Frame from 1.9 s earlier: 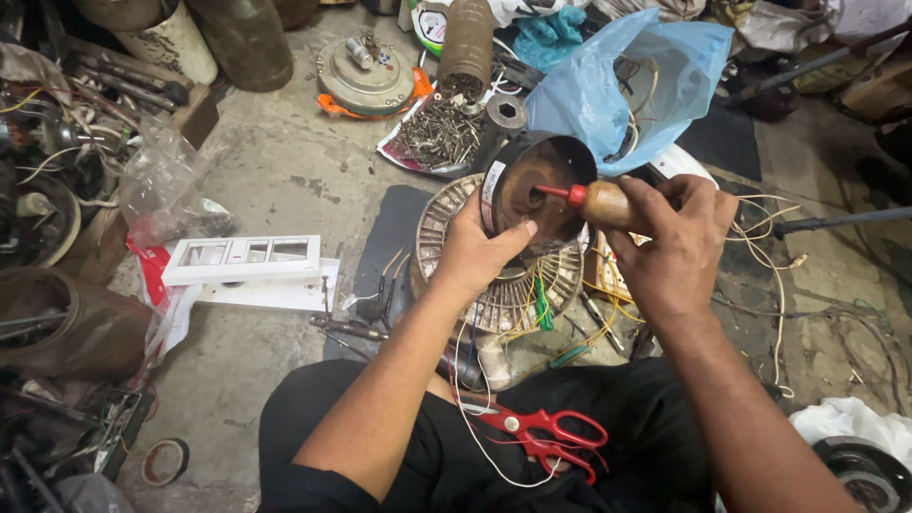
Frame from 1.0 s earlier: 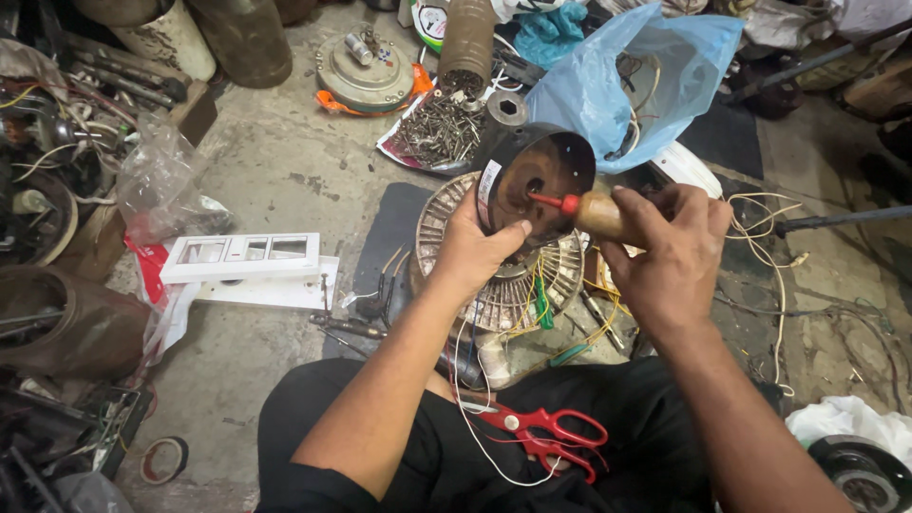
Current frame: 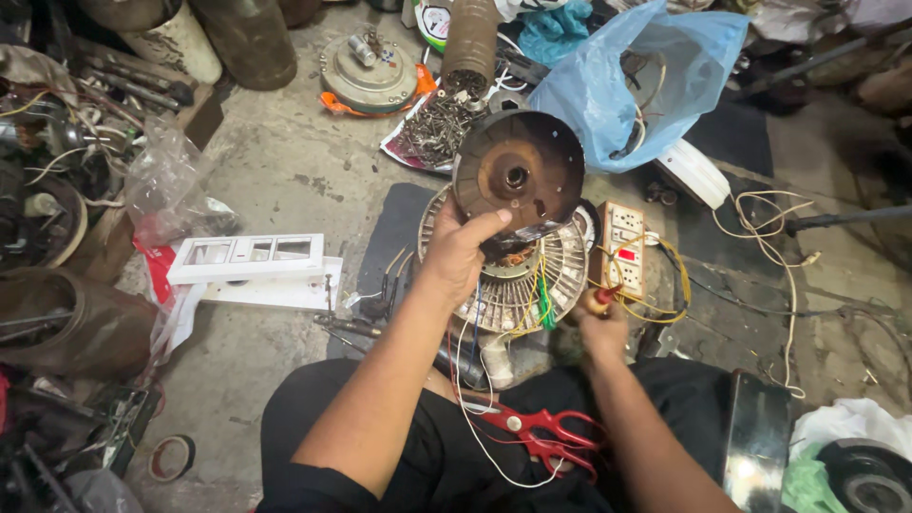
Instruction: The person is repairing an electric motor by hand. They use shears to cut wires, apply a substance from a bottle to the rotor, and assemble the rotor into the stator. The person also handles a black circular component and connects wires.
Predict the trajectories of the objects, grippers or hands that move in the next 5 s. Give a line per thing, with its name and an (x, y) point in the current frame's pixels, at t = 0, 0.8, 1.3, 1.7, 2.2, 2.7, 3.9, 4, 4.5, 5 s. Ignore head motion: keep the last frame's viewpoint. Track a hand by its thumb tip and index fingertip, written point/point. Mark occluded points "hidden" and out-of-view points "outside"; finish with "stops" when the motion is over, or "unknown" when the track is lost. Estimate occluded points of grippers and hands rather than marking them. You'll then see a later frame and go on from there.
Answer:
black round motor cover: (519, 177) (530, 186) (533, 180) (512, 187) (481, 154) (524, 177) (609, 280) (612, 296) (618, 242) (575, 257)
small oil bottle with red nozzle: (597, 302) hidden hidden hidden (577, 315) stops
left hand: (504, 216)/(495, 177) (473, 187)/(506, 173) (494, 194)/(510, 180) (472, 184)/(477, 186) (431, 172)/(444, 150) (492, 222)/(488, 163) (560, 249)/(572, 221) (582, 264)/(584, 223) (569, 264)/(560, 207) (523, 246)/(535, 213)
right hand: (574, 304)/(589, 289) (540, 257)/(544, 249) (503, 260)/(513, 219) (519, 260)/(517, 253) (727, 228)/(740, 217) (620, 273)/(624, 200) (697, 260)/(617, 245) (694, 279)/(612, 263) (702, 231)/(633, 211) (628, 202)/(596, 205)

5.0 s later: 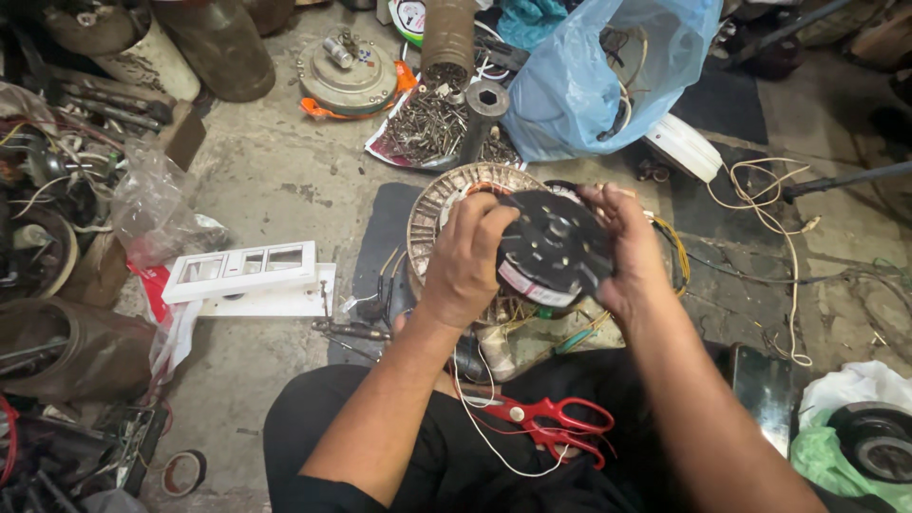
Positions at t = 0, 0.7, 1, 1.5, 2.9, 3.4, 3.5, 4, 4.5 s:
black round motor cover: (553, 249) (510, 197) (514, 192) (567, 147) (493, 220) stops
red and white motor wires: (459, 390) (459, 390) (459, 390) (470, 360) (478, 353) (537, 318) (551, 304) (539, 290) (541, 258)
left hand: (504, 241)/(510, 208) (426, 208)/(428, 190) (449, 220)/(439, 206) (572, 462)/(564, 451) (454, 319)/(464, 304) (518, 334)/(534, 310) (534, 323)/(540, 301) (530, 305)/(533, 293) (422, 294)/(424, 287)
right hand: (608, 188)/(578, 193) (559, 190)/(551, 173) (564, 189)/(551, 174) (612, 170)/(596, 158) (503, 376)/(497, 401) (571, 331)/(563, 320) (591, 310)/(581, 307) (564, 307)/(553, 287) (694, 270)/(688, 261)

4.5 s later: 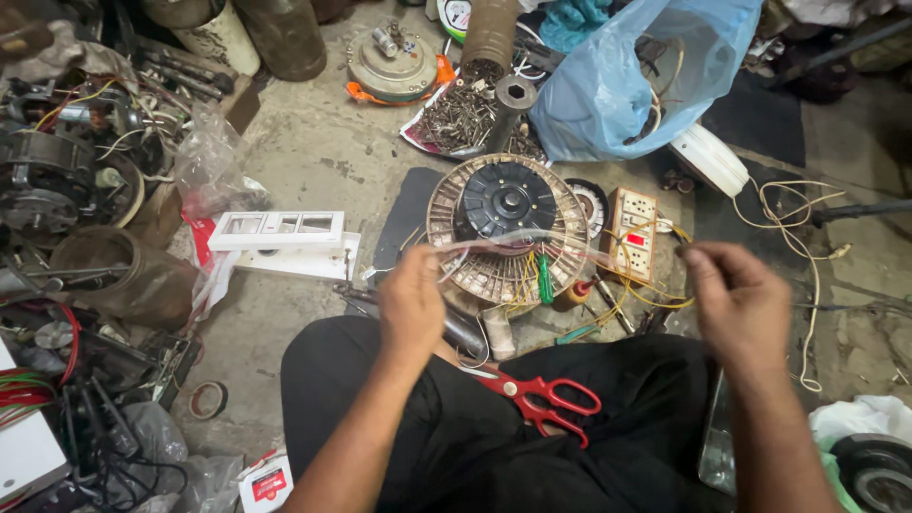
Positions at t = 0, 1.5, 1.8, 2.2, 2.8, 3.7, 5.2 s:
red and white motor wires: (549, 238) (549, 239) (556, 266) (554, 243) (543, 248) (538, 250) (451, 307)
left hand: (433, 257)/(435, 252) (451, 252)/(452, 240) (563, 286)/(555, 231) (522, 256)/(530, 234) (517, 249)/(521, 238) (514, 256)/(513, 244) (422, 209)/(424, 199)
right hand: (692, 257)/(688, 250) (636, 247)/(635, 243) (570, 266)/(569, 252) (570, 247)/(568, 240) (561, 239)/(550, 240) (539, 260)/(539, 255) (493, 200)/(528, 162)

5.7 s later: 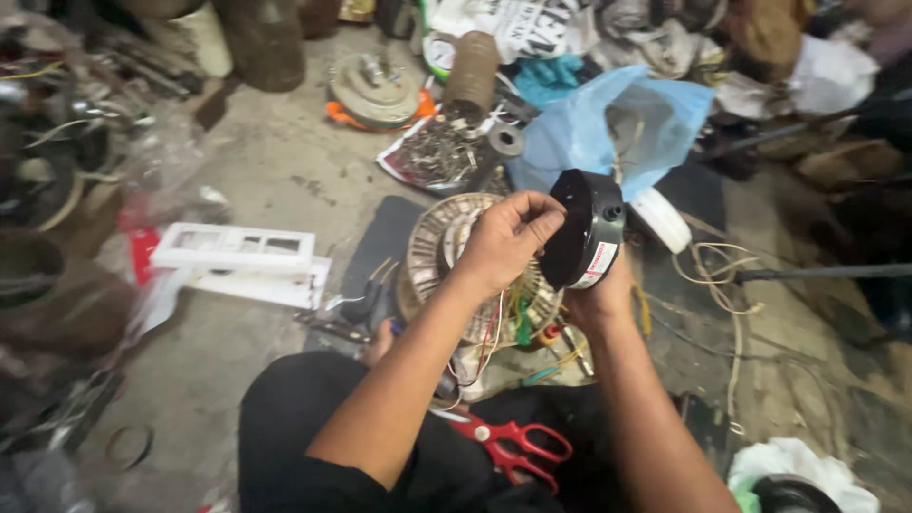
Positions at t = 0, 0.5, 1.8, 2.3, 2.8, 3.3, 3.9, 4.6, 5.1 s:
black round motor cover: (583, 229) (585, 240) (556, 257) (542, 256) (545, 256) (539, 259) (540, 257) (541, 261) (549, 262)
red and white motor wires: (496, 316) (503, 334) (507, 311) (500, 301) (619, 242) (616, 247) (605, 237) (636, 229) (638, 241)
left hand: (556, 219)/(561, 214) (574, 229)/(581, 226) (555, 242)/(559, 210) (547, 239)/(551, 217) (553, 250)/(550, 222) (554, 250)/(551, 224) (552, 250)/(548, 223) (552, 256)/(550, 228) (563, 256)/(558, 231)
right hand: (610, 224)/(581, 214) (607, 237)/(585, 227) (583, 251)/(560, 252) (571, 234)/(570, 219) (681, 225)/(655, 223) (579, 240)/(587, 229) (588, 244)/(600, 240) (769, 255)/(758, 259) (580, 277)/(547, 241)

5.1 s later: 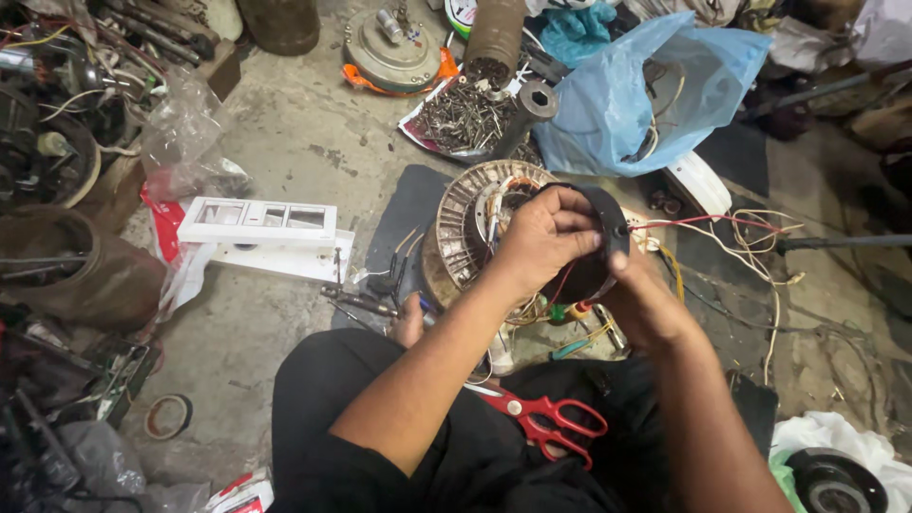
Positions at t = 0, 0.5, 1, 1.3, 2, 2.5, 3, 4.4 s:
black round motor cover: (586, 244) (588, 241) (586, 243) (586, 236) (598, 232) (598, 230) (610, 228) (572, 243)
red and white motor wires: (681, 221) (684, 240) (703, 206) (665, 225) (680, 223) (684, 210) (688, 214) (642, 213)
blue motor wire: hidden hidden hidden hidden (506, 311) (526, 298) (630, 201) (621, 230)
left hand: (599, 237)/(593, 210) (603, 237)/(596, 212) (594, 237)/(587, 206) (593, 233)/(590, 203) (514, 244)/(518, 237) (519, 306)/(521, 294) (612, 212)/(617, 195) (586, 239)/(580, 223)
right hand: (622, 260)/(581, 221) (612, 233)/(623, 183) (819, 181)/(773, 184) (615, 266)/(597, 218) (647, 227)/(590, 204) (660, 225)/(598, 205) (679, 235)/(595, 208) (620, 245)/(571, 231)

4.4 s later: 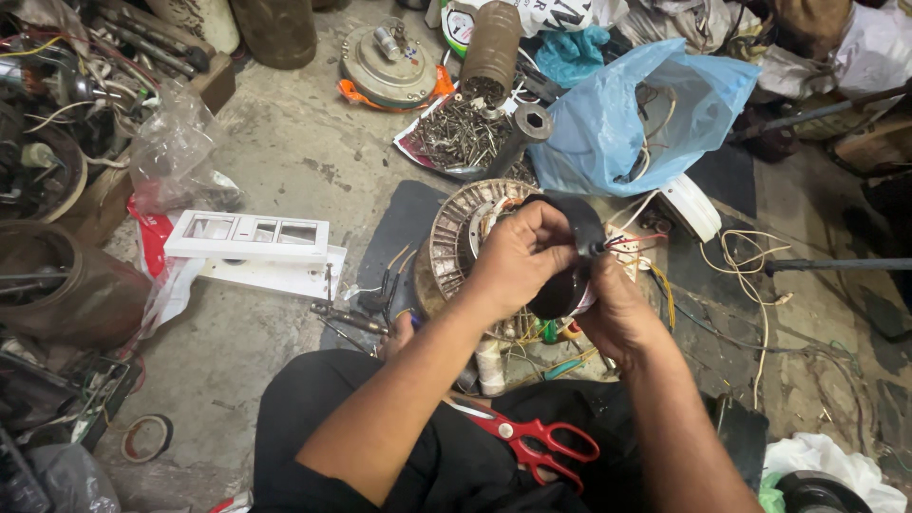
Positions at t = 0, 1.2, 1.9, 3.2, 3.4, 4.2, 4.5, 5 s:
black round motor cover: (564, 256) (539, 225) (534, 232) (543, 221) (543, 221) (543, 221) (543, 221) (534, 197)
red and white motor wires: (634, 228) (469, 177) hidden (516, 282) stops
blue motor wire: (613, 245) (499, 234) hidden (399, 338) (399, 338) (399, 338) (399, 338) hidden
yellow motor wires: hidden hidden hidden (609, 313) (613, 314) (635, 271) (599, 276) (554, 237)
left hand: (578, 253)/(573, 237) (463, 180)/(466, 178) (481, 302)/(460, 223) (578, 309)/(621, 283) (560, 299)/(598, 278) (614, 277)/(618, 262) (574, 285)/(564, 189) (533, 238)/(493, 159)
right hand: (612, 260)/(564, 244) (506, 272)/(566, 192) (508, 291)/(539, 214) (623, 337)/(619, 317) (629, 333)/(632, 323) (632, 276)/(637, 256) (650, 263)/(635, 250) (559, 252)/(548, 238)

